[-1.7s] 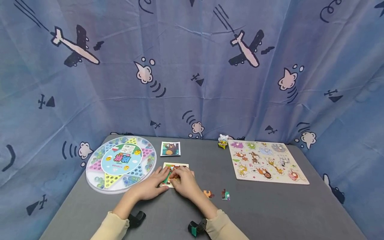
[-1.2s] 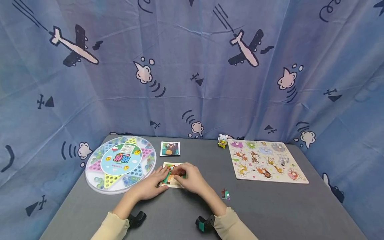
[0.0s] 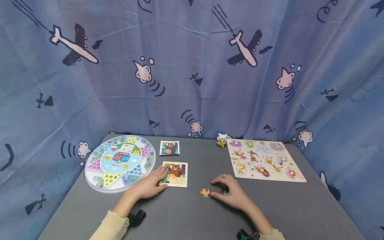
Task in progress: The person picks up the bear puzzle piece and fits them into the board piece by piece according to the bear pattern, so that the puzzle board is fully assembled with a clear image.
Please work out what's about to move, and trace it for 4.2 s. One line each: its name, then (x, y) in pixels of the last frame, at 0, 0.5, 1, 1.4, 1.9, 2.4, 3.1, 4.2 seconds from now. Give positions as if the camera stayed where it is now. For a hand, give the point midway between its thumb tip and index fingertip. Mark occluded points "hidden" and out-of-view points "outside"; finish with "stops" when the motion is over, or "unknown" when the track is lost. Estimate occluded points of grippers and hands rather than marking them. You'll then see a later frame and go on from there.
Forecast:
orange and brown bear belly puzzle piece: (205, 193) (206, 192) (206, 192) (206, 192) (205, 192) (205, 192) (205, 191) (193, 177)
right hand: (217, 188) (216, 193) (216, 193) (215, 193) (215, 193) (216, 192) (214, 191) (201, 178)

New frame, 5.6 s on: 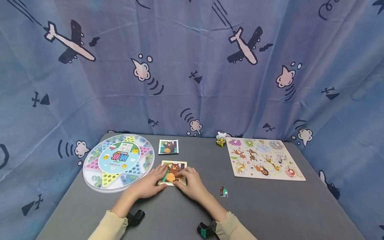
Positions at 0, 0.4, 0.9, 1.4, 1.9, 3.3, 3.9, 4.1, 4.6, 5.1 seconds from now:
left hand: (174, 176) (178, 186) (178, 187) (179, 174) stops
right hand: (181, 179) (181, 179) (181, 179) (181, 180) (181, 179) (186, 175) (226, 176) (233, 182) (231, 191) (231, 192)

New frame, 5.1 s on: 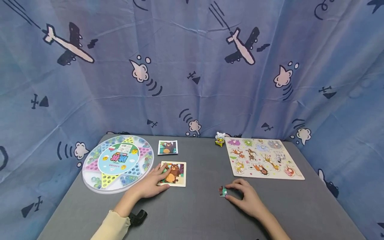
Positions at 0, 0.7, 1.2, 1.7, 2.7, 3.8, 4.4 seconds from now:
green and brown puzzle piece: (223, 191) (223, 191) (224, 190) (223, 187) (186, 174) (181, 178) (181, 179)
right hand: (231, 192) (230, 192) (231, 191) (231, 188) (195, 174) (188, 180) (188, 180)

